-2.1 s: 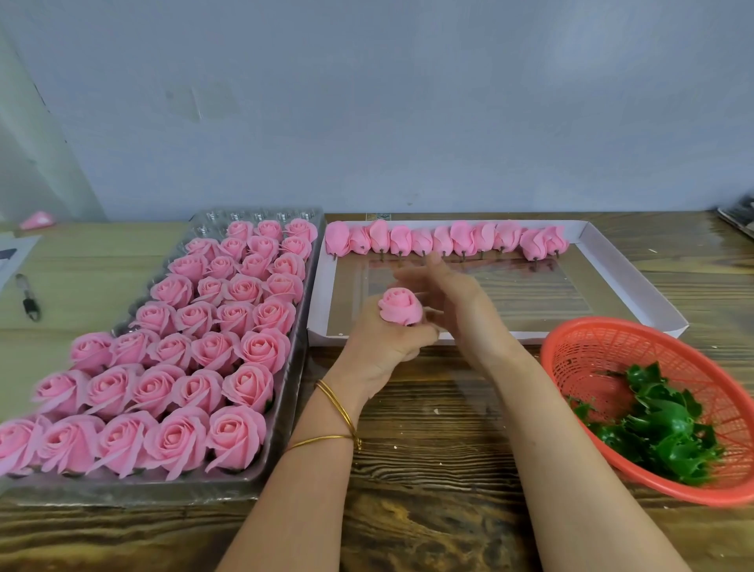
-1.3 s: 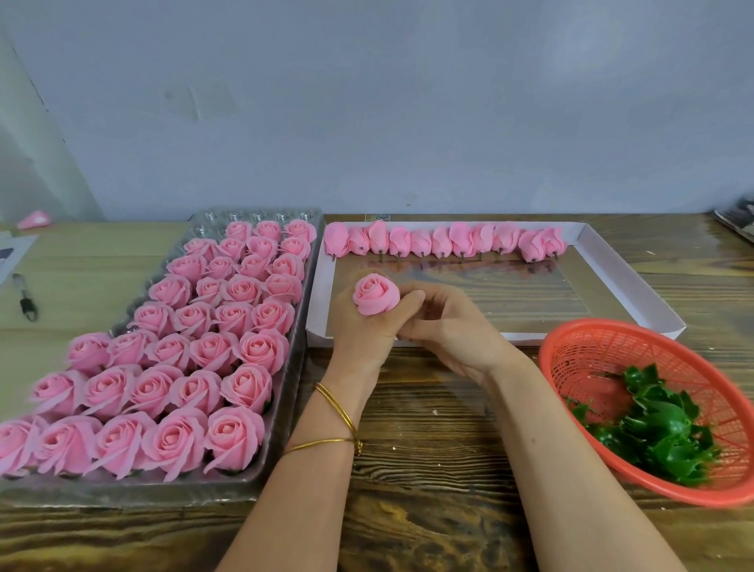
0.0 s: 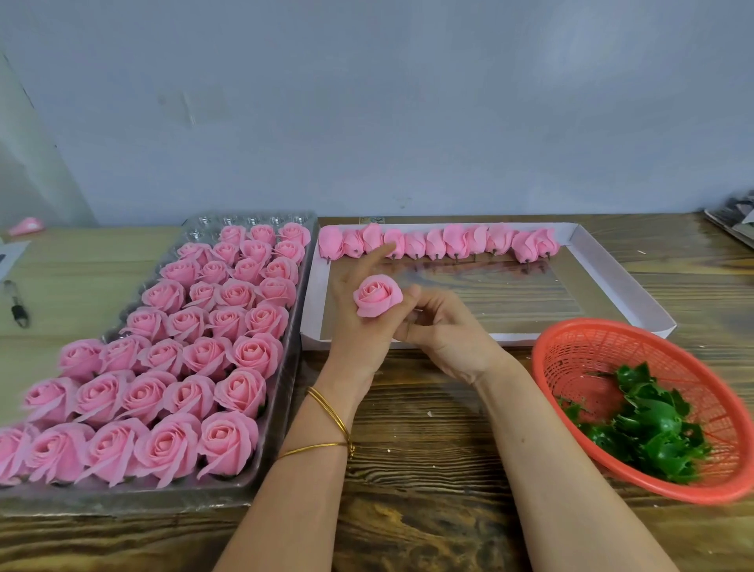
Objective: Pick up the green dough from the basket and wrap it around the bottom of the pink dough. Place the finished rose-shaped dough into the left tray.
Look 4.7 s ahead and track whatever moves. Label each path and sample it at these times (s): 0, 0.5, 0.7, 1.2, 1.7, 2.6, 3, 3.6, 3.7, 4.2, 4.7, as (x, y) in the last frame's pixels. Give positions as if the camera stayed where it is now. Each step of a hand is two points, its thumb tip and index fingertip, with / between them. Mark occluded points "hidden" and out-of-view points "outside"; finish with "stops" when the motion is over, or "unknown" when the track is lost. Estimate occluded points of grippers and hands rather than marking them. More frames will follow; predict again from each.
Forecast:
pink rose with green base: (377, 296) (382, 292) (382, 303) (380, 309) (385, 309) (381, 307) (361, 280) (183, 208) (155, 210) (83, 317) hidden
left hand: (424, 287)/(398, 246) (428, 290)/(389, 241) (406, 286)/(399, 257) (393, 292)/(403, 292) (399, 299)/(401, 288) (390, 295)/(393, 294) (370, 265)/(382, 270) (216, 203)/(228, 214) (192, 208)/(203, 222) (94, 314)/(88, 318) (118, 327)/(115, 339)
right hand: (382, 329)/(365, 302) (395, 314)/(381, 292) (395, 321)/(374, 294) (394, 326)/(373, 303) (392, 324)/(392, 298) (394, 323)/(404, 251) (430, 288)/(422, 282) (429, 294)/(418, 290) stops

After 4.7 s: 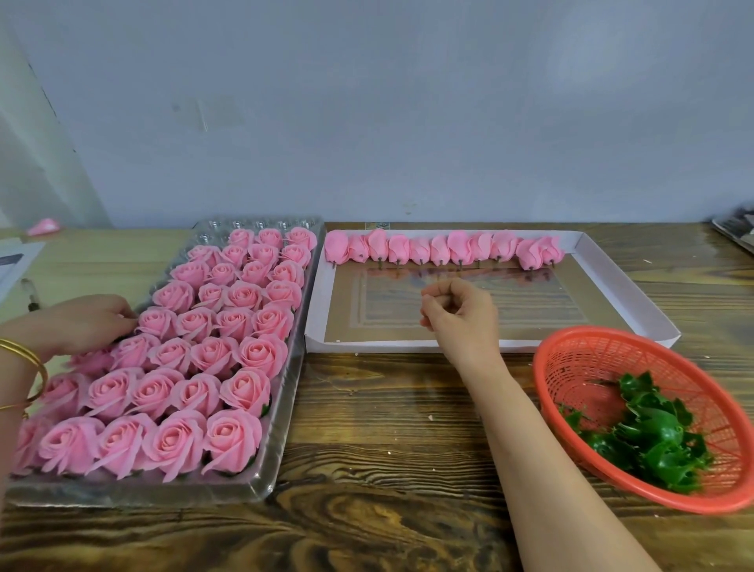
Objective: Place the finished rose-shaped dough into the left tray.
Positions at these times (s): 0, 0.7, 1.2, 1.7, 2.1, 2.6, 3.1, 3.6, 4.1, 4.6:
left hand: (128, 326)/(125, 337) (133, 317)/(143, 311) (144, 331)/(153, 309) (146, 332)/(142, 313) (149, 331)/(141, 311) (142, 328)/(140, 310) (143, 328)/(150, 310) (107, 304)/(111, 283) (385, 231)/(380, 241) (410, 275)/(413, 293)
right hand: (429, 299)/(420, 295) (428, 300)/(419, 297) (429, 302)/(419, 299) (427, 302)/(419, 300) (427, 303)/(418, 300) (426, 302)/(416, 301) (438, 288)/(429, 292) (439, 291)/(430, 298) (439, 293)/(430, 300) (454, 277)/(445, 285)

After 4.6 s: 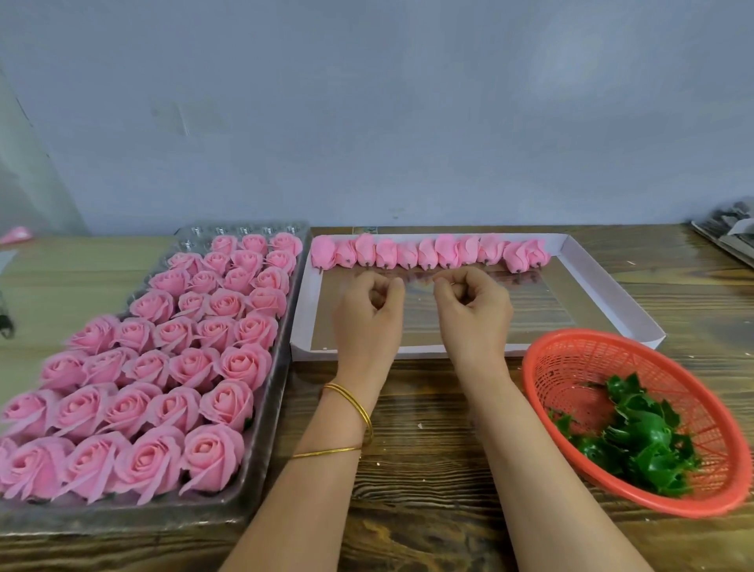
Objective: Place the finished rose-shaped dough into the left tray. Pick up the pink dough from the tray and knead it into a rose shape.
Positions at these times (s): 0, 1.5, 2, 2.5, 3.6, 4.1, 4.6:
pink rose bud: (536, 252) (536, 252) (528, 248) (534, 246) (439, 206) (377, 273) (374, 300)
left hand: (397, 280)/(400, 299) (387, 295)/(390, 311) (385, 293)/(388, 309) (383, 292)/(387, 311) (371, 292)/(376, 311) (392, 280)/(391, 274) (426, 317)/(416, 298)
right hand: (441, 282)/(433, 290) (546, 254)/(544, 256) (528, 266)/(528, 259) (530, 265)/(536, 256) (444, 221)/(453, 239) (380, 296)/(373, 286) (379, 341)/(375, 300)

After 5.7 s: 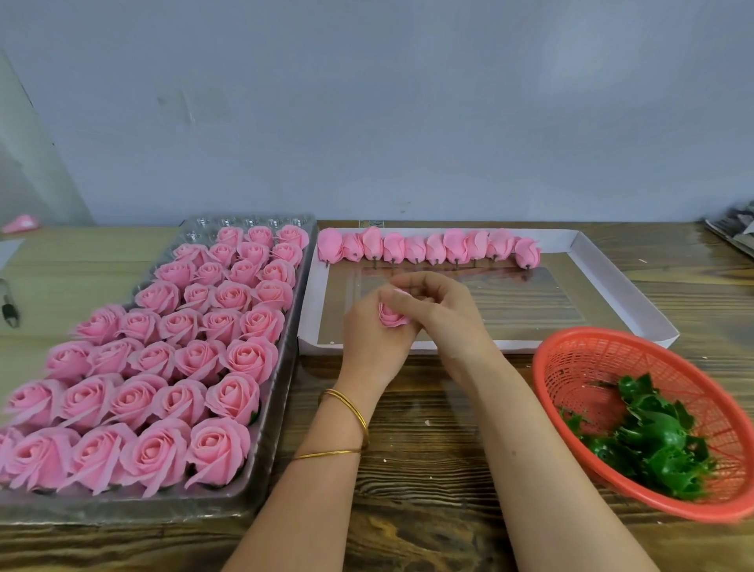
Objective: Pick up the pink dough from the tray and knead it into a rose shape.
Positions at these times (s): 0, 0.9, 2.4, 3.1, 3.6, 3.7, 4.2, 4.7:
pink rose bud: (391, 313) (385, 301) (383, 299) (383, 301) (384, 303) (385, 302) (394, 310) (385, 306)
left hand: (430, 301)/(426, 296) (425, 290)/(419, 290) (414, 281)/(417, 288) (412, 278)/(419, 291) (420, 287)/(426, 295) (419, 286)/(423, 300) (425, 291)/(420, 318) (413, 281)/(418, 312)
right hand: (381, 297)/(388, 286) (378, 340)/(396, 275) (379, 339)/(390, 284) (385, 337)/(391, 282) (390, 331)/(397, 276) (404, 324)/(401, 275) (389, 304)/(399, 282) (409, 287)/(394, 291)

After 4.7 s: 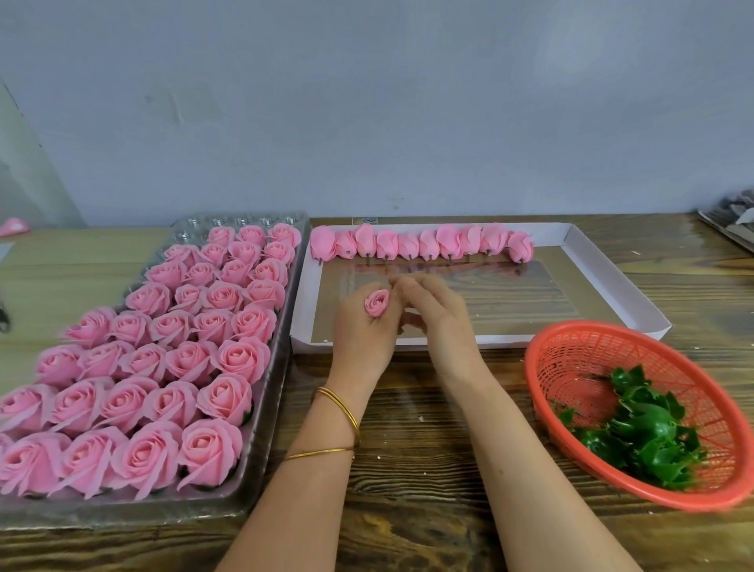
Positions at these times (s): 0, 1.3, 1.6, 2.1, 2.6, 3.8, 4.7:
left hand: (405, 278)/(410, 309) (394, 269)/(408, 286) (412, 278)/(413, 289) (389, 268)/(403, 301) (412, 280)/(414, 289) (402, 272)/(419, 284) (424, 288)/(419, 318)
right hand: (400, 285)/(385, 288) (371, 333)/(377, 287) (383, 328)/(383, 282) (369, 333)/(376, 290) (384, 328)/(377, 289) (373, 330)/(383, 284) (387, 293)/(394, 275)

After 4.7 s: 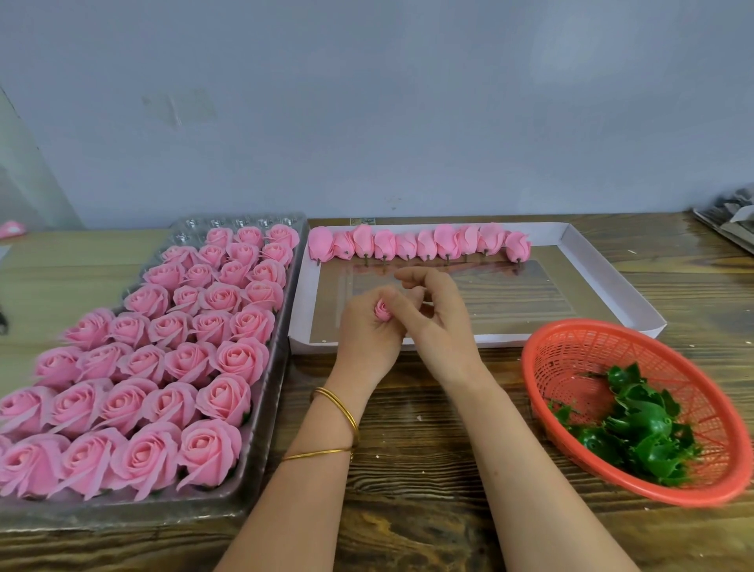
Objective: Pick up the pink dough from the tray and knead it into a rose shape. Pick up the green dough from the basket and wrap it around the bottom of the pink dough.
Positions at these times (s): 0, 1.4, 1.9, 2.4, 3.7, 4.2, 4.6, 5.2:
pink rose bud: (383, 309) (378, 304) hidden hidden (377, 304) (373, 301) (361, 297) (376, 304)
green leafy calyx: hidden hidden hidden hidden (556, 340) (509, 272) (433, 298) (411, 313)
left hand: (421, 288)/(417, 317) (402, 278)/(389, 323) unknown
right hand: (384, 293)/(391, 275) (556, 373)/(551, 352) unknown

